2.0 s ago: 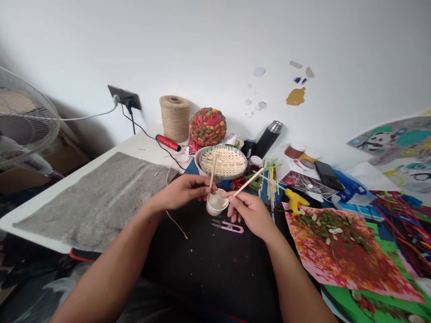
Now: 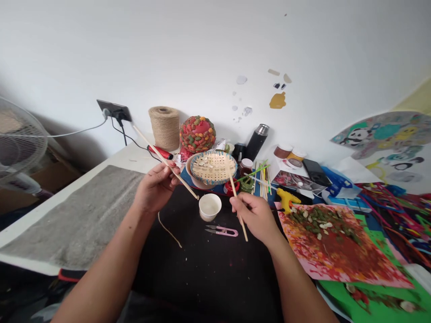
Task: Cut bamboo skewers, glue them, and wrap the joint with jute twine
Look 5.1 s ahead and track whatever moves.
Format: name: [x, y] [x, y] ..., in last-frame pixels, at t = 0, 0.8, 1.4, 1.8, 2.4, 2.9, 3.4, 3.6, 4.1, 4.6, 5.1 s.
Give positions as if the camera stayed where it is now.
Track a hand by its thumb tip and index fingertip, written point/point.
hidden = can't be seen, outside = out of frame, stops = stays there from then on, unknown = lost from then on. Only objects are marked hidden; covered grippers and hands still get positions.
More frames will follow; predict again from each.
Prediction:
bamboo stick: [166, 162] [178, 163] [191, 174] [191, 175] [198, 177] [202, 176] [209, 182] [210, 184] [208, 183] [205, 181] [208, 183]
bamboo stick: [238, 208] [236, 220] [235, 230] stops
pink thread snips: [222, 231] [222, 231] [220, 230] [219, 232] [226, 202] [224, 196] [233, 198] [230, 199] [221, 202] stops
left hand: [174, 169]/[175, 166] [183, 174]/[187, 169] [192, 179]/[198, 177] [193, 181]/[198, 177] [198, 184]/[202, 181] [199, 184]/[205, 184] [210, 192]/[214, 192] [211, 191]/[215, 191] [210, 189]/[213, 189] [208, 187]/[212, 187] [208, 186]/[211, 171]
right hand: [231, 197]/[235, 213] [237, 211]/[239, 216] [225, 235]/[224, 229] [225, 234]/[225, 237] [232, 198]/[237, 211] [229, 188]/[232, 201] [226, 194]/[231, 199] [222, 198]/[222, 197] [213, 205]/[213, 200] [218, 202]/[214, 195] [216, 202]/[211, 200]

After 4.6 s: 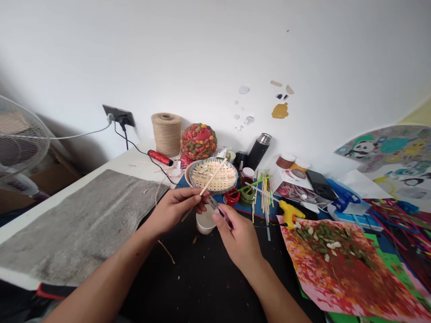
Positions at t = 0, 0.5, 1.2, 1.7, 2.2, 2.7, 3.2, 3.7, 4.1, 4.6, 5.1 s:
bamboo stick: [203, 191] [206, 193] [210, 197] [213, 200] [215, 200] [213, 198] [216, 197] [219, 197] [219, 197] [206, 191] [208, 205]
pink thread snips: [221, 214] [219, 213] [217, 214] [217, 213] [215, 210] [214, 209] [216, 206] [217, 207] [217, 207] [239, 199] [238, 199]
left hand: [206, 198]/[210, 198] [206, 197]/[209, 181] [207, 202]/[209, 180] [206, 205]/[210, 180] [206, 206]/[213, 182] [208, 203]/[208, 192] [210, 202]/[207, 207] [208, 203]/[208, 207] [209, 203]/[208, 208] [187, 192]/[189, 192] [195, 195]/[199, 203]
right hand: [215, 215]/[212, 207] [213, 215]/[208, 212] [212, 216]/[206, 214] [211, 216]/[205, 215] [213, 214]/[206, 216] [214, 212]/[205, 214] [217, 210]/[208, 212] [217, 209]/[208, 211] [217, 210]/[208, 211] [243, 200]/[232, 204] [235, 203]/[229, 203]

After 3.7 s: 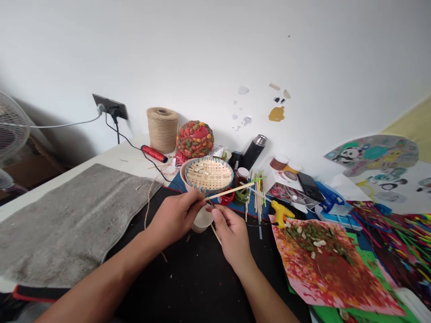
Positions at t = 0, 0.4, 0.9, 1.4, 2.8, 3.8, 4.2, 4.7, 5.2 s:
bamboo stick: [215, 196] [215, 196] [202, 190] [204, 204] [224, 190] [231, 196] [229, 201] stops
pink thread snips: [213, 205] [213, 206] [235, 198] [234, 198] [229, 210] [236, 207] [238, 208] [241, 206] [242, 207]
small white paper cup: [202, 221] [202, 221] [202, 221] [202, 221] [205, 221] [205, 220] [206, 221] [205, 223] [207, 230]
left hand: [204, 202]/[204, 205] [205, 202]/[204, 207] [183, 190]/[185, 190] [192, 193]/[195, 201] [214, 234]/[218, 200] [210, 234]/[212, 203] [213, 235]/[215, 205] [211, 220]/[217, 210] [220, 216]/[225, 213]
right hand: [213, 208]/[204, 209] [213, 209]/[203, 210] [239, 200]/[228, 203] [232, 202]/[225, 202] [215, 208]/[215, 210] [224, 202]/[218, 203] [226, 202]/[221, 202] [233, 200]/[225, 201] [234, 201]/[225, 202]

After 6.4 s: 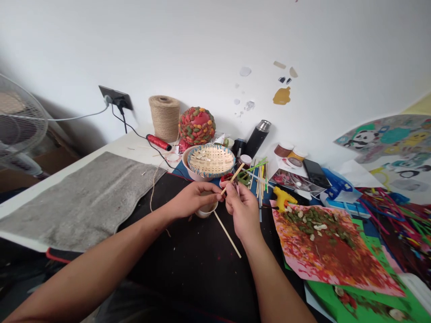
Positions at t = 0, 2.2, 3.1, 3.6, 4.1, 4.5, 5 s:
bamboo stick: [227, 186] hidden [228, 184] [228, 184] [207, 164] [184, 160] [213, 223]
pink thread snips: [238, 190] hidden [237, 192] [238, 192] [225, 196] [217, 198] [219, 198]
left hand: [224, 198]/[223, 201] [220, 211]/[224, 194] [222, 200]/[223, 204] [222, 199]/[223, 205] [210, 182]/[215, 186] [190, 178]/[195, 181] [206, 227]/[216, 232]

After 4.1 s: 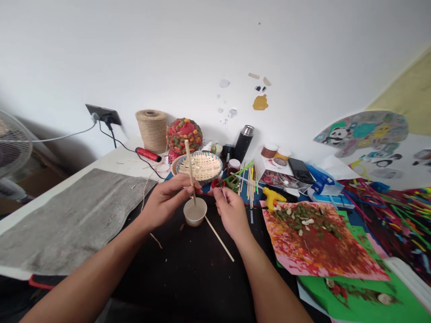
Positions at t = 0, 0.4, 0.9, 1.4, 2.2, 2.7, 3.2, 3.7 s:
bamboo stick: [191, 172] [168, 170] [201, 228] [173, 194] [160, 176] [178, 185] [213, 187] [221, 190]
pink thread snips: [214, 201] [207, 204] [209, 203] [208, 201] [206, 199] [212, 199] [238, 180] [236, 192]
small white paper cup: [195, 213] [195, 213] [195, 210] [173, 203] [163, 188] stops
left hand: [194, 189]/[201, 193] [175, 187]/[181, 190] [194, 233]/[204, 237] [169, 207]/[172, 212] [160, 183]/[163, 185] [176, 195]/[180, 202] [211, 192]/[211, 203] [213, 195]/[214, 207]

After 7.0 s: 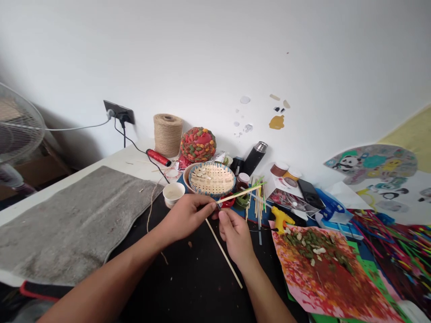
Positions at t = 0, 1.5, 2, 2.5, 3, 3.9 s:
left hand: [217, 204]/[216, 217] [217, 203]/[215, 202] [216, 201]/[215, 209] [213, 202]/[213, 205] [217, 203]/[212, 215] [218, 202]/[212, 216]

